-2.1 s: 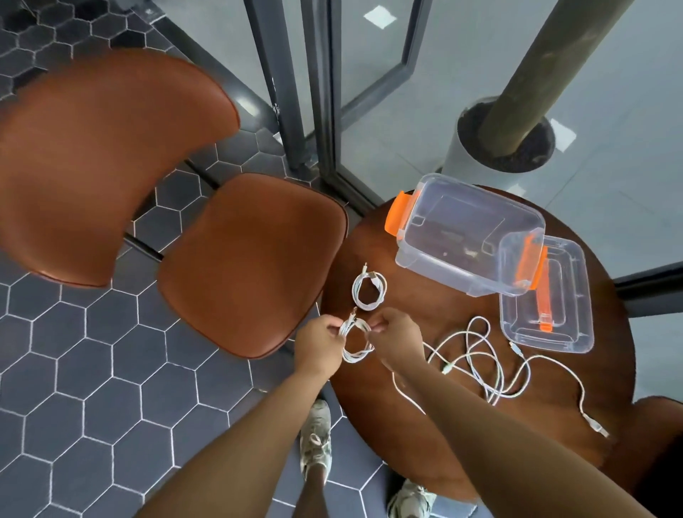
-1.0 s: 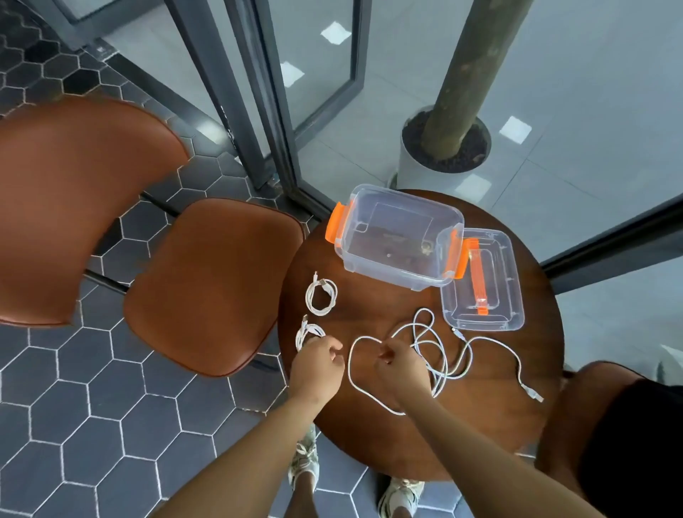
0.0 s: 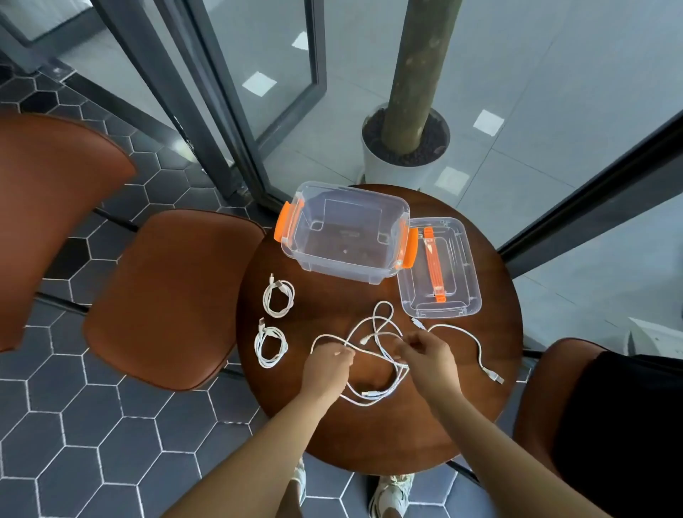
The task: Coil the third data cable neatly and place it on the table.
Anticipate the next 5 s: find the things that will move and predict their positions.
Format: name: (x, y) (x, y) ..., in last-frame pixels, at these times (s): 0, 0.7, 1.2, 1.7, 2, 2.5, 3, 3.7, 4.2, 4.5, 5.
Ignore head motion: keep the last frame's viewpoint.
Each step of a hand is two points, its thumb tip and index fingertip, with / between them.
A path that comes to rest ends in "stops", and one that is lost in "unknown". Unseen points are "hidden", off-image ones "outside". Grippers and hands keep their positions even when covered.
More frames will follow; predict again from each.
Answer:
white data cable: (403, 344) (339, 390) (344, 389) (324, 348) (315, 361) (308, 415) (288, 385) (284, 407) (292, 459) (290, 468) (286, 431)
left hand: (357, 354)/(360, 362) (273, 289)/(305, 279) (313, 349)/(336, 374) (313, 329)/(336, 344) (292, 333)/(318, 335) (250, 325)/(277, 327) (296, 388)/(308, 417) (272, 354)/(299, 351) (275, 391)/(304, 418) (314, 456)/(333, 490) (282, 378)/(316, 373)
right hand: (396, 339)/(397, 348) (345, 388)/(351, 430) (349, 358)/(358, 362) (324, 326)/(331, 334) (327, 362)/(336, 364) (330, 424)/(340, 437) (306, 340)/(321, 361) (303, 423)/(313, 432) (328, 448)/(344, 453) (340, 394)/(339, 386) (308, 409)/(304, 419)

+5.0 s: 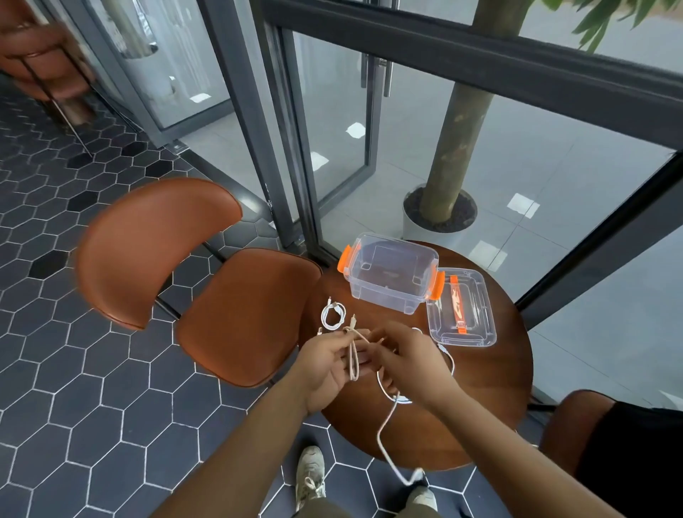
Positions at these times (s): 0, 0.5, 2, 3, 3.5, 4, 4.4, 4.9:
white data cable: (356, 358) (361, 346) (360, 335) (371, 332) (376, 336) (383, 339) (401, 343) (398, 347)
left hand: (354, 332)/(372, 338) (348, 310)/(373, 322) (333, 286)/(373, 312) (372, 310)/(385, 314) (378, 316)/(387, 326) (372, 330)/(376, 342) (386, 333)/(391, 346) (384, 337)/(390, 351)
right hand: (371, 344)/(369, 348) (373, 365)/(370, 358) (374, 355)/(368, 346) (393, 339)/(380, 343) (393, 344)/(396, 337) (403, 345)/(407, 339) (414, 347)/(405, 352) (410, 353)/(396, 353)

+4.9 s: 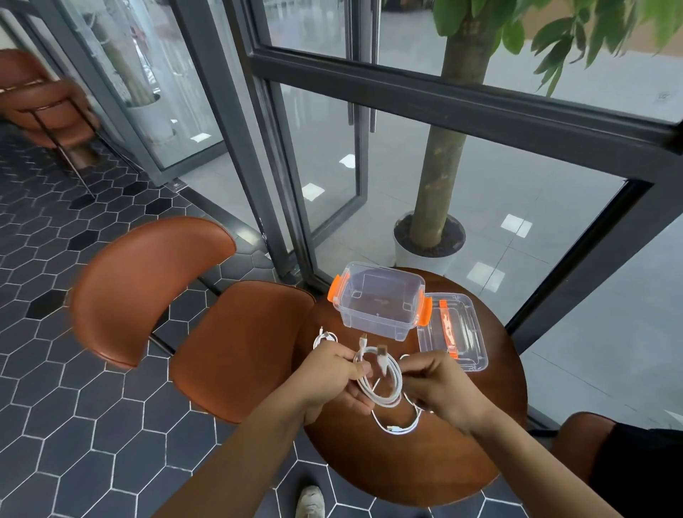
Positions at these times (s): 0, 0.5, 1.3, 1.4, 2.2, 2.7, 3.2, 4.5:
white data cable: (379, 376) (379, 388) (388, 374) (387, 377) (377, 400) (375, 393) (358, 391) (352, 359)
left hand: (366, 367)/(372, 380) (368, 379)/(371, 392) (375, 363)/(382, 378) (376, 367)/(383, 383) (357, 391)/(365, 399) (357, 390)/(365, 380) (341, 389)/(343, 372) (344, 356)/(349, 353)
right hand: (390, 381)/(376, 382) (387, 369)/(388, 367) (391, 385)/(384, 378) (390, 393)/(401, 373) (381, 383)/(390, 382) (383, 391)/(386, 382) (365, 389)/(365, 381) (354, 352)/(357, 353)

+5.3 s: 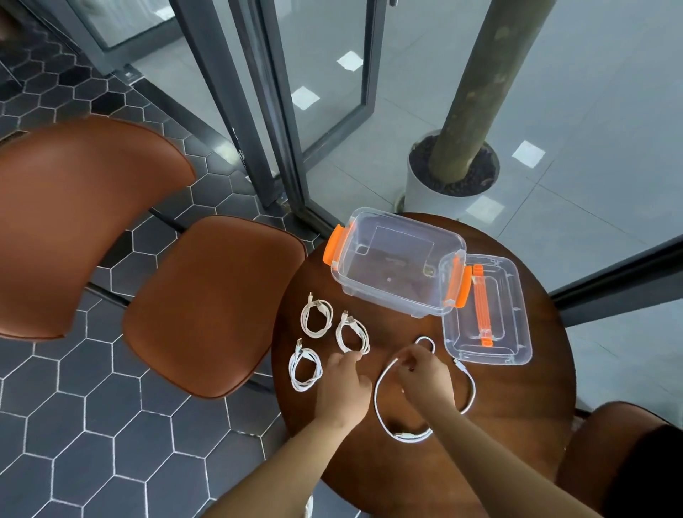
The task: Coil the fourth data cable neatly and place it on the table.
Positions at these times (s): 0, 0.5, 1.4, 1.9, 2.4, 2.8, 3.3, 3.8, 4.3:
white data cable: (418, 393) (418, 393) (420, 396) (454, 447) (425, 456) (411, 428) (420, 393) (389, 393) (374, 406)
left hand: (360, 374)/(360, 350) (385, 397)/(377, 382) (365, 406)/(363, 400) (397, 414)/(391, 384) (379, 351)/(410, 370) (375, 331)/(417, 354) (402, 367)/(406, 407) (369, 344)/(404, 343) (353, 324)/(388, 360)
right hand: (402, 366)/(396, 361) (433, 414)/(424, 411) (452, 420)/(448, 418) (475, 394)/(465, 387) (408, 423)/(424, 449) (422, 406)/(426, 400) (428, 340)/(414, 341) (403, 393)/(414, 406) (436, 389)/(438, 396)

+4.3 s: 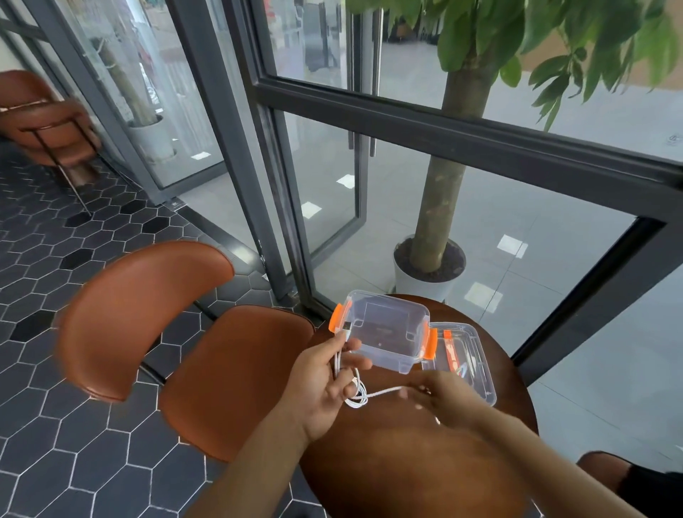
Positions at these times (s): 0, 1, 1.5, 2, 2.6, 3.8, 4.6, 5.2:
white data cable: (357, 385) (357, 373) (365, 381) (320, 363) (310, 335) (349, 392) (344, 394) (347, 410)
left hand: (343, 334)/(361, 351) (349, 348)/(372, 351) (352, 347)/(372, 353) (295, 325)/(302, 331) (274, 297)/(289, 302) (366, 374)/(369, 398) (339, 375)/(355, 374) (340, 380)/(355, 390)
right hand: (399, 389)/(403, 398) (365, 381)/(359, 377) (369, 417)/(386, 431) (405, 418)/(423, 415) (425, 413)/(401, 386) (373, 343)/(378, 362) (362, 405)/(358, 408) (380, 449)/(375, 454)

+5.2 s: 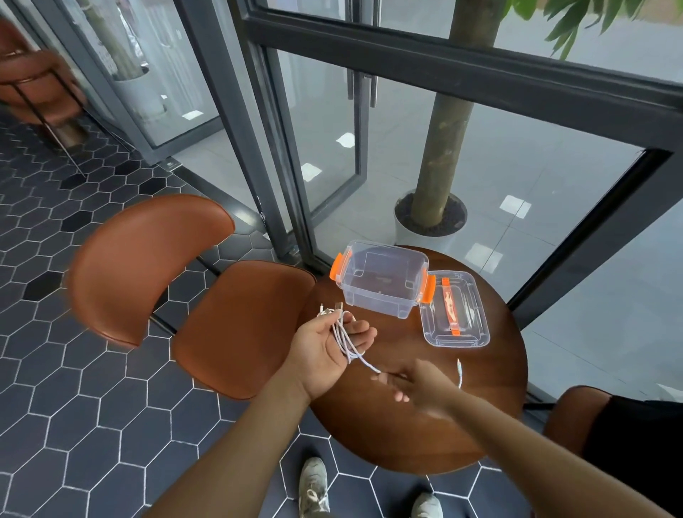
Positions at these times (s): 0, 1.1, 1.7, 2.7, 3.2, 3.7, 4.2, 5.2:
white data cable: (348, 342) (347, 367) (362, 342) (369, 353) (371, 349) (380, 357) (382, 349) (386, 359)
left hand: (341, 313)/(355, 320) (347, 346)/(364, 350) (351, 319)/(360, 329) (357, 341)/(363, 353) (360, 347)/(366, 349) (369, 352)/(375, 353) (373, 345)/(380, 349) (382, 347)/(387, 347)
right hand: (378, 375)/(374, 380) (369, 351)/(367, 371) (377, 371)/(365, 374) (386, 354)/(387, 348) (401, 351)/(405, 343) (418, 368)/(403, 359) (409, 364)/(394, 359) (392, 338)/(388, 330)

